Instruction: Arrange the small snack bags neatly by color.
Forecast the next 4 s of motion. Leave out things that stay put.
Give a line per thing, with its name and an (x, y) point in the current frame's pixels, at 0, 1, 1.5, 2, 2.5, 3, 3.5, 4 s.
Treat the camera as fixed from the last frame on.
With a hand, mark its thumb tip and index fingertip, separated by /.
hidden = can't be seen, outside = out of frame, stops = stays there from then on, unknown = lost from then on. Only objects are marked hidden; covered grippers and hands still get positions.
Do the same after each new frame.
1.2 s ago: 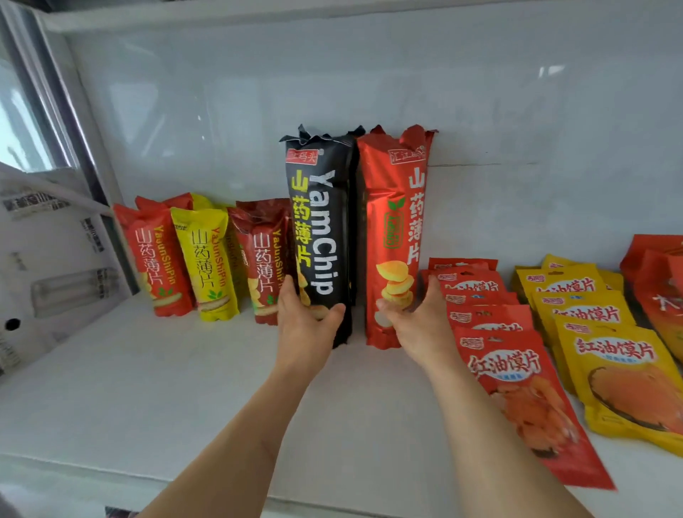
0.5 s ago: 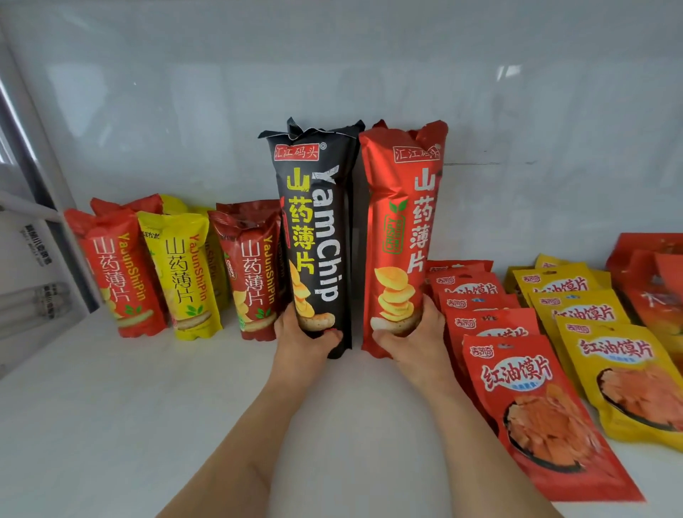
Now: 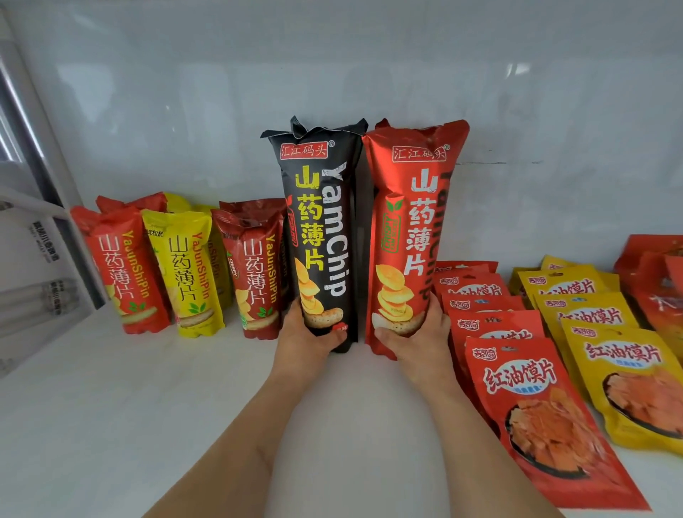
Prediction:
tall black YamChip bag: (319, 239) (330, 242) (329, 243) (337, 237) stops
small yellow yam chip bag: (187, 273) (187, 273) (187, 273) (187, 268) (201, 264) (204, 268) stops
left hand: (351, 332)/(317, 296) (348, 334)/(306, 292) (331, 334)/(284, 298) (207, 312)/(163, 298) (220, 311)/(176, 291) (217, 315)/(182, 300) (216, 318)/(179, 298) (214, 322)/(186, 305)
right hand: (376, 330)/(426, 288) (384, 200)/(428, 174) (380, 170)/(447, 133) (204, 248)/(255, 199) (219, 251)/(244, 219) (226, 253)/(247, 224) (211, 269)/(282, 222) (229, 301)/(272, 288)

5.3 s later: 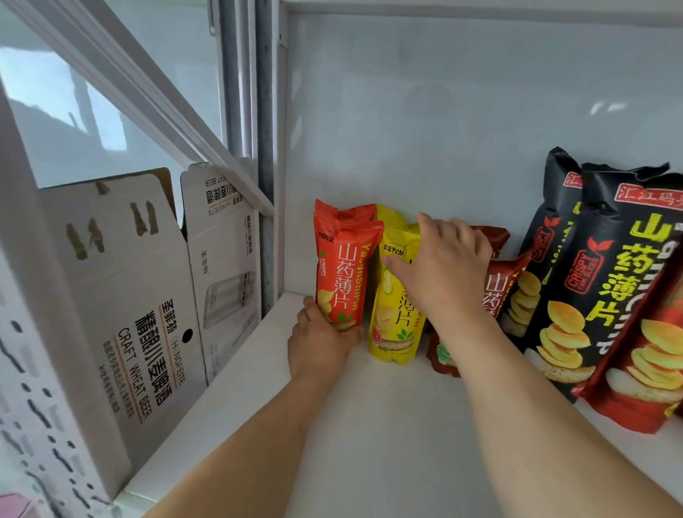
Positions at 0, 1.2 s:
left hand: (362, 327)/(306, 298) (348, 325)/(314, 304)
right hand: (384, 252)/(422, 213) (370, 330)/(432, 318)

